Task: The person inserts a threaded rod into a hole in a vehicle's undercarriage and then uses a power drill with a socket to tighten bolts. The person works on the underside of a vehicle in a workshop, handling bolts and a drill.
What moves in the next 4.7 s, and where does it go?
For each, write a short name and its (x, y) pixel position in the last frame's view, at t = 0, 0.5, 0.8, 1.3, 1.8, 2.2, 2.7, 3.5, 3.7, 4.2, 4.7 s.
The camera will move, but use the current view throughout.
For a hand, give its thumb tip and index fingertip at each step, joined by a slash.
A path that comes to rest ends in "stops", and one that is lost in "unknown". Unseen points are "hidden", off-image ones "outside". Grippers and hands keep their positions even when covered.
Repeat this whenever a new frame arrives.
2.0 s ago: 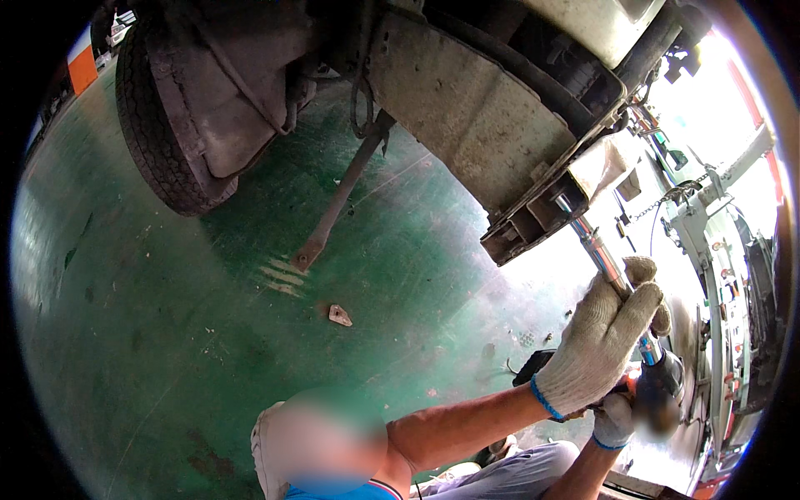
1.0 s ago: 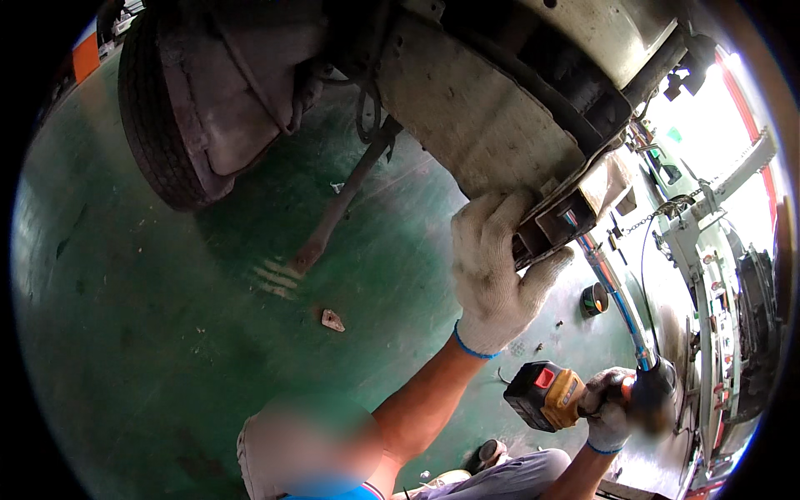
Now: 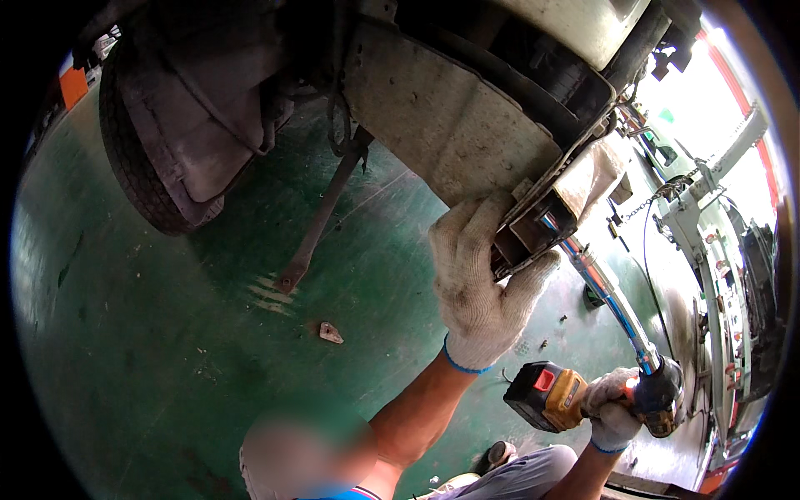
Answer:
left hand: (553, 257)/(502, 195) (547, 256)/(496, 195) (545, 257)/(492, 198) (545, 258)/(492, 197) (539, 268)/(490, 204) (521, 358)/(559, 371) (527, 360)/(553, 371) (528, 359)/(555, 372) (525, 360)/(551, 369) (524, 362)/(548, 369) (518, 364)/(558, 374)
right hand: (603, 402)/(613, 388) (600, 406)/(613, 390) (596, 410)/(613, 398) (605, 410)/(617, 392) (619, 402)/(621, 381) (629, 397)/(622, 379) (621, 400)/(621, 403) (615, 401)/(613, 397) (624, 397)/(612, 396) (604, 410)/(615, 406) (647, 388)/(631, 373)

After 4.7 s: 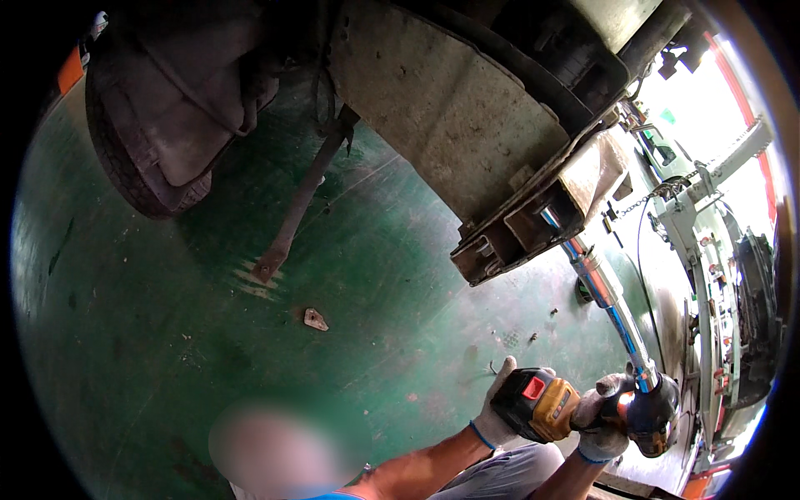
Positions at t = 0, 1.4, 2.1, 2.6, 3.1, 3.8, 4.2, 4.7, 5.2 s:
chrome socket with extension bar: (606, 296) (610, 291) (611, 291) (617, 290) (618, 292) (617, 287) stops
left hand: (508, 360)/(549, 372) (510, 359)/(543, 370) (511, 358)/(544, 371) (504, 363)/(540, 361) (516, 362)/(544, 359) (515, 361)/(546, 357) stops
right hand: (639, 392)/(624, 376) (632, 394)/(617, 387) (636, 407)/(603, 410) (634, 400)/(617, 385) (641, 405)/(617, 396) (638, 393)/(623, 381) (609, 412)/(616, 397) (625, 404)/(617, 393) (614, 412)/(617, 394)

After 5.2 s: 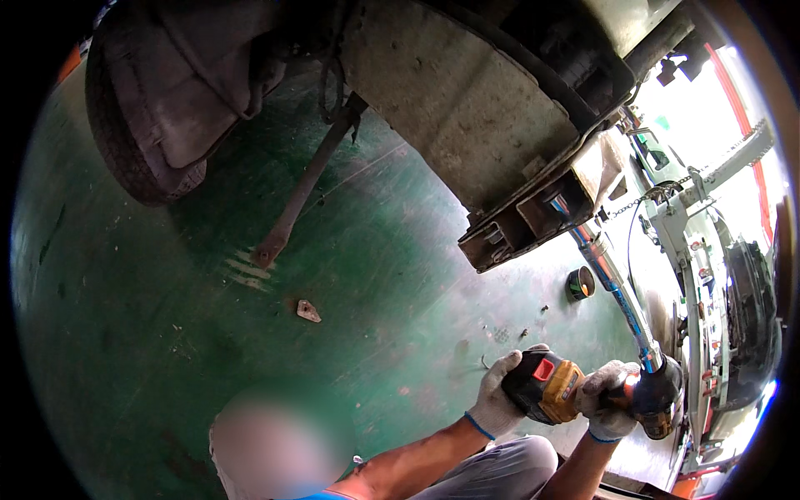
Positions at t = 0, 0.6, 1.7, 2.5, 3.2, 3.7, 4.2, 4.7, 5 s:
yellow and black cordless impact driver: (596, 392) (592, 395) (576, 406) (441, 422) (438, 423) (444, 415) (448, 423) stops
chrome socket with extension bar: (614, 280) (605, 280) (599, 318) (415, 351) (384, 339) (414, 347) (506, 398) (508, 398) (513, 407)
left hand: (514, 353)/(543, 350) (511, 354)/(540, 351) (605, 314)/(613, 301) (393, 324)/(406, 332) (369, 312)/(386, 323) (410, 321)/(416, 333) (488, 355)/(480, 346) (517, 336)/(515, 330) (514, 340)/(515, 337)
right hand: (608, 403)/(611, 386) (596, 406)/(606, 385) (610, 396)/(583, 386) (441, 412)/(437, 399) (439, 416)/(435, 401) (453, 408)/(451, 409) (501, 399)/(498, 396) (500, 397)/(498, 398) (503, 401)/(500, 402)

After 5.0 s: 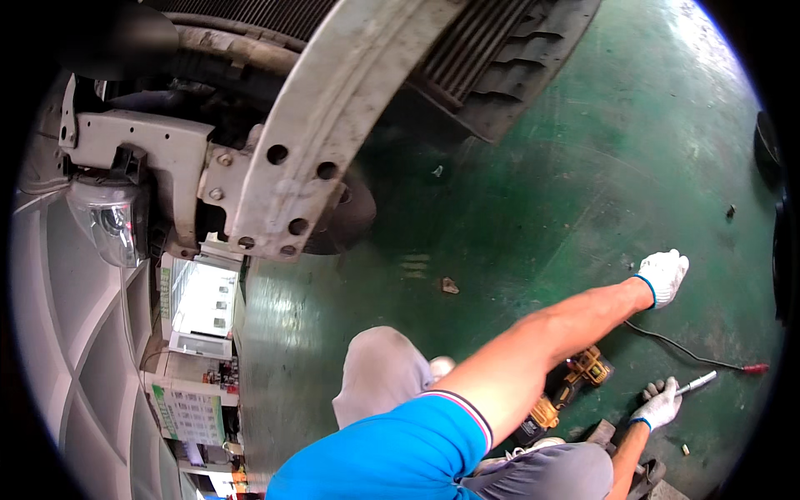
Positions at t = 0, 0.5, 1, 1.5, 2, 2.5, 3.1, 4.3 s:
chrome socket with extension bar: (685, 387) (693, 362) (533, 335) (512, 323) (498, 315) (425, 260) (388, 222) (328, 185)
short metal bolt: hidden hidden (479, 284) (461, 283) (452, 277) (340, 212) (319, 184) hidden
left hand: (672, 278)/(675, 272) (522, 297)/(530, 293) (473, 278)/(486, 265) (465, 294)/(479, 276) (462, 290)/(477, 271) (354, 214)/(378, 189) (327, 204)/(361, 161) (318, 196)/(364, 158)
right hand: (673, 376)/(672, 378) (674, 370)/(671, 368) (540, 379)/(557, 349) (530, 361)/(534, 339) (516, 356)/(528, 328) (464, 327)/(475, 279) (415, 273)/(417, 228) (355, 220)/(348, 192)

